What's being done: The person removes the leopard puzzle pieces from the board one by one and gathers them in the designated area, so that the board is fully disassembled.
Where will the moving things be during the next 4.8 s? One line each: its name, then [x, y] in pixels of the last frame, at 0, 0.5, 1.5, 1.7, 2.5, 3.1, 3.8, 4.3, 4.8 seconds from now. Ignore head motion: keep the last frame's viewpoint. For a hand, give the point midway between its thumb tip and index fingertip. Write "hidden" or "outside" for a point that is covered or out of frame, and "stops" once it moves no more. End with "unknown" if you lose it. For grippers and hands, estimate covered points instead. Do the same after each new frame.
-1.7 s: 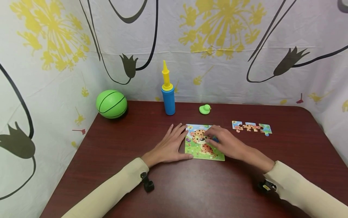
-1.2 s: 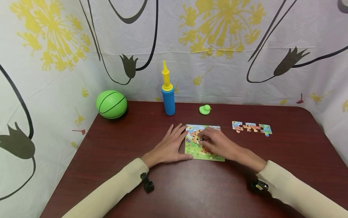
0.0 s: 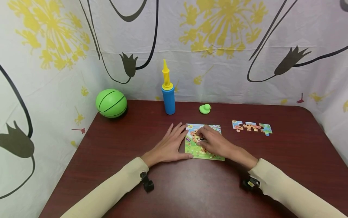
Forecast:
green puzzle piece with leopard cheek: [191, 138] [192, 138] [193, 138] [193, 138] [193, 138] [193, 138] [192, 138] [192, 137] [215, 128]
right hand: [200, 140] [201, 138] [203, 140] [201, 140] [200, 139] [201, 138] [197, 141] [199, 139] [219, 129]

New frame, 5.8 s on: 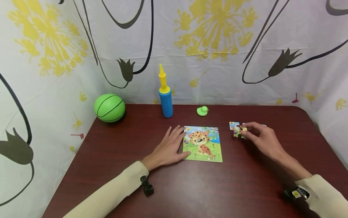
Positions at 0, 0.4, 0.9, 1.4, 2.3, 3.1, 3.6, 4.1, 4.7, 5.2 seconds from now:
right hand: [245, 130] [245, 134] [243, 134] [242, 136] [231, 135] [214, 141] [210, 141] [208, 142] stops

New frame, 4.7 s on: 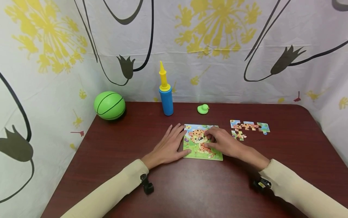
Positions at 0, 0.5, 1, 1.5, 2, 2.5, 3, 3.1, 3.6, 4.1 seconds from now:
puzzle piece with leopard face: [202, 140] [202, 139] [202, 138] [209, 132] [225, 131] [238, 130] [248, 131] [250, 130] [254, 134] [253, 136]
right hand: [207, 141] [207, 140] [209, 137] [217, 131] [233, 128] [247, 128] [258, 128] [259, 129] [262, 131] [259, 132]

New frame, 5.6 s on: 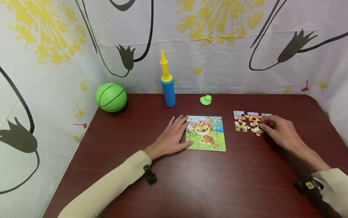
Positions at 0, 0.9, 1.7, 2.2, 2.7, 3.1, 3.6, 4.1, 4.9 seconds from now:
right hand: [263, 124] [248, 127] [229, 132] [223, 135] [222, 133] stops

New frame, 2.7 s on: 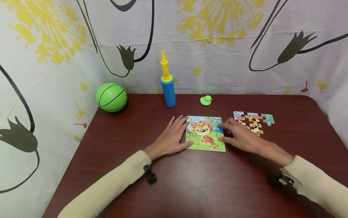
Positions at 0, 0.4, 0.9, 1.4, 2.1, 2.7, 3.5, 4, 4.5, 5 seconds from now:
blue and green puzzle piece: [218, 131] [218, 131] [218, 132] [218, 131] [216, 131] [218, 130] [239, 125] [253, 127] [267, 128] [272, 129]
right hand: [222, 133] [222, 134] [222, 135] [221, 133] [221, 132] [224, 131] [247, 125] [261, 123] [273, 124] [279, 125]

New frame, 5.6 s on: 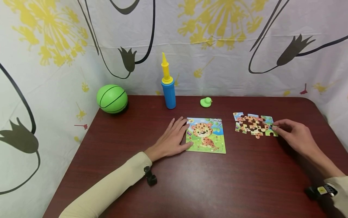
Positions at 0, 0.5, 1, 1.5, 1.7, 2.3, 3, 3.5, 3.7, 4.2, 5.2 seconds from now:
right hand: [276, 127] [276, 126] [276, 126] [275, 126] [275, 126] [272, 124] [247, 129] [232, 133] [226, 135] [213, 140] [204, 144]

